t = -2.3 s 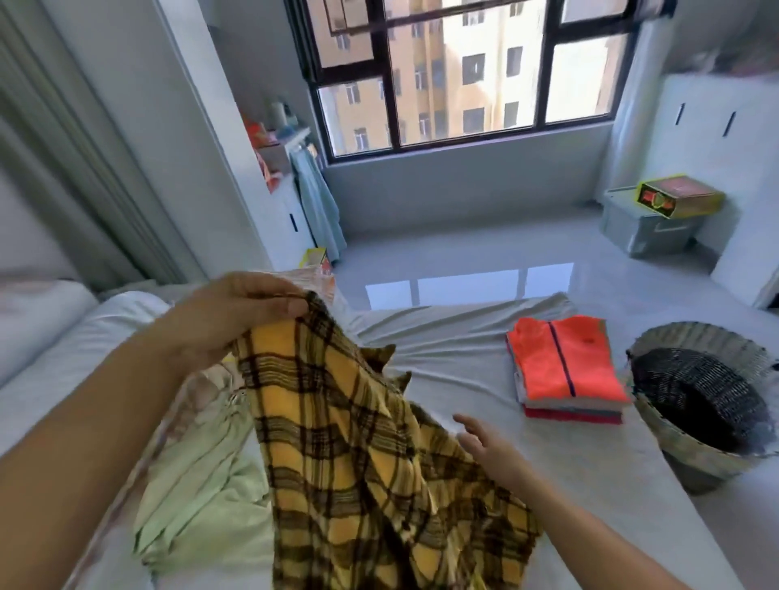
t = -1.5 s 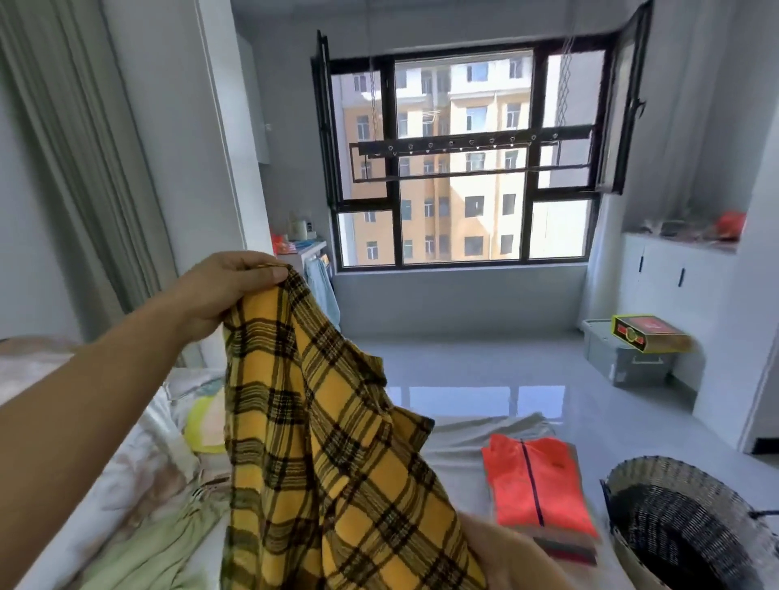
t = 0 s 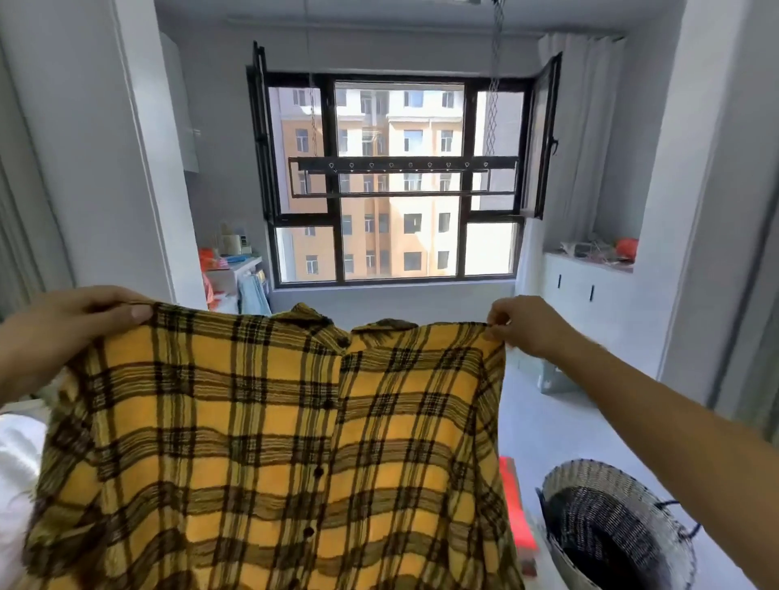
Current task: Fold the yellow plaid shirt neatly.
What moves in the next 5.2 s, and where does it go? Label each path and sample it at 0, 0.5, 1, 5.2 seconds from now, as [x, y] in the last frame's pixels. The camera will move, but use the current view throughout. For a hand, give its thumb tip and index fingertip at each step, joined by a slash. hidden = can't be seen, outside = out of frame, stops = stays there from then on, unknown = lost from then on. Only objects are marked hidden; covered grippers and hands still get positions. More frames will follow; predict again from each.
yellow plaid shirt: [292, 462] [340, 459] [324, 474] outside
right hand: [486, 331]/[490, 329] [471, 304]/[479, 307] [513, 334]/[515, 333] outside

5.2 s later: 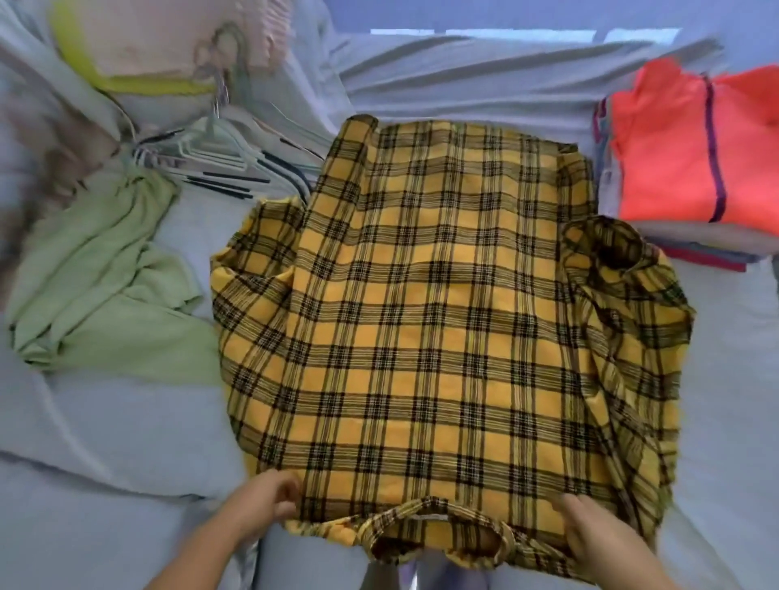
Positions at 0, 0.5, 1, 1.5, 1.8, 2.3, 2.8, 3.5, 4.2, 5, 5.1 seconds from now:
yellow plaid shirt: [448, 341] [440, 292] [398, 276] [387, 271] [455, 281] [508, 313] [497, 322] [493, 316] [493, 317] [489, 325] [496, 333]
left hand: [295, 505]/[300, 499] [271, 291]/[253, 267] [237, 281]/[237, 289] [230, 258]/[236, 270] [428, 298]/[429, 287] [382, 385]/[344, 378] [385, 410]/[351, 387] [373, 388]/[364, 385] [447, 177]/[445, 155] [525, 186]/[540, 170] [571, 184]/[597, 164]
right hand: [572, 515]/[549, 499] [411, 394]/[401, 393] [370, 220]/[382, 218] [317, 172]/[324, 177] [445, 166]/[442, 169] [452, 266]/[465, 260] [501, 247]/[493, 270] [483, 181]/[493, 175] [493, 226]/[499, 232] [566, 299]/[572, 282] [632, 330]/[672, 317]

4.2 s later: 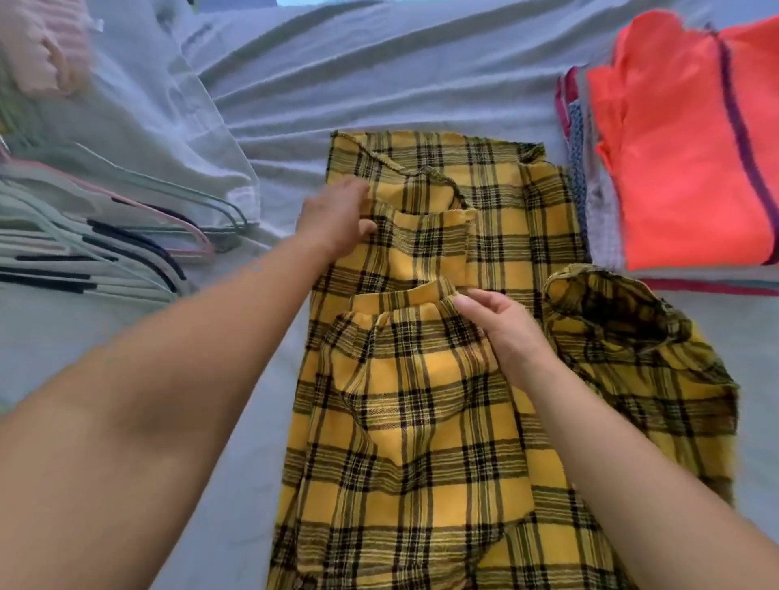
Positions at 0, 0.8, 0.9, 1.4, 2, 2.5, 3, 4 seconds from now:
yellow plaid shirt: [469, 389] [466, 401] [476, 406] [472, 399] [400, 447] [394, 469] [407, 510] [407, 442]
left hand: [376, 221]/[368, 187] [487, 227]/[504, 199] [549, 213]/[579, 176] [395, 170]/[411, 139] [221, 444]/[210, 426] [171, 528]/[180, 533] [58, 521]/[96, 507] outside
right hand: [451, 298]/[461, 291] [571, 398]/[574, 366] [665, 424]/[713, 393] outside/[341, 510] [487, 581]/[473, 561] outside outside outside

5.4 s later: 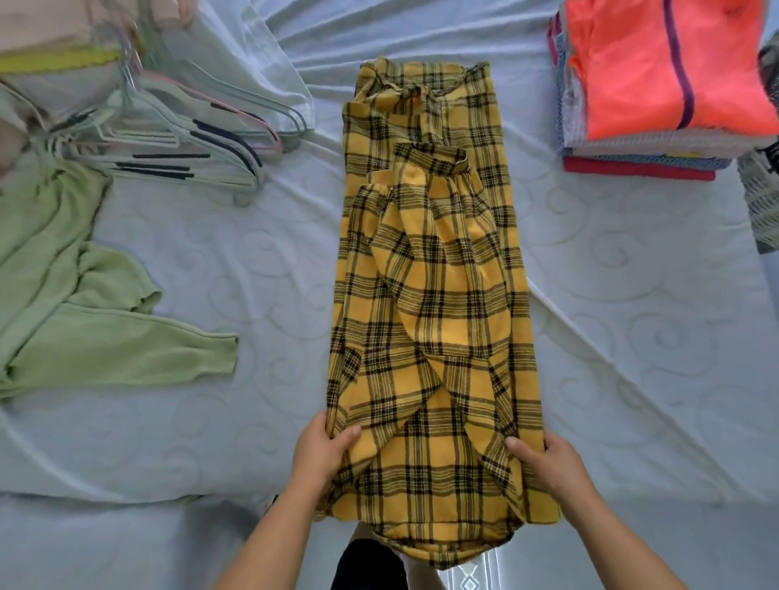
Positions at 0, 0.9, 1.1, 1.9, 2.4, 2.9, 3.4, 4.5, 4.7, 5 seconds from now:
yellow plaid shirt: [432, 310] [428, 225] [430, 227] [427, 310] [436, 314] [436, 314] [435, 351] [430, 262] [436, 265] [434, 255]
left hand: [359, 423]/[340, 412] [381, 126]/[352, 116] [376, 109]/[365, 114] [368, 263]/[383, 240] [382, 242]/[349, 221] [428, 249]/[427, 218] [368, 394]/[342, 395] [357, 241]/[325, 224] [388, 203]/[379, 183] [371, 211]/[359, 199]
right hand: [504, 434]/[508, 430] [477, 122]/[505, 129] [468, 94]/[474, 108] [502, 280]/[491, 251] [526, 209]/[531, 207] [432, 248]/[441, 221] [508, 370]/[542, 362] [510, 251]/[543, 225] [505, 217]/[504, 198] [495, 181]/[488, 172]

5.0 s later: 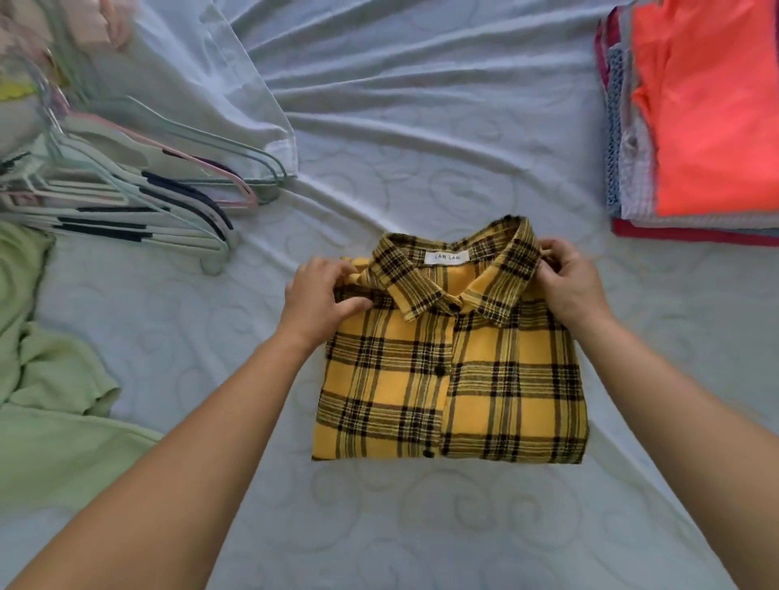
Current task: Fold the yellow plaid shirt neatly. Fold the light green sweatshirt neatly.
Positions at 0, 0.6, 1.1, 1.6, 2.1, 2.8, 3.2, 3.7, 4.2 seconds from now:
yellow plaid shirt: [448, 353] [473, 353] [433, 385] [497, 402] outside hidden outside hidden hidden
light green sweatshirt: [43, 389] [43, 389] [43, 389] [43, 389] [43, 389] [43, 389] [43, 389] [43, 389] outside
left hand: [368, 293]/[354, 274] [348, 343]/[341, 351] [392, 320]/[374, 278] [375, 333]/[360, 329] [759, 50]/[696, 12] outside/[750, 133] [662, 191]/[615, 155] [99, 427]/[84, 430] [1, 418]/outside
right hand: [526, 258]/[518, 247] [518, 342]/[543, 307] [489, 311]/[513, 268] [528, 344]/[527, 342] outside outside outside [324, 344]/[333, 355] [294, 368]/[290, 377]

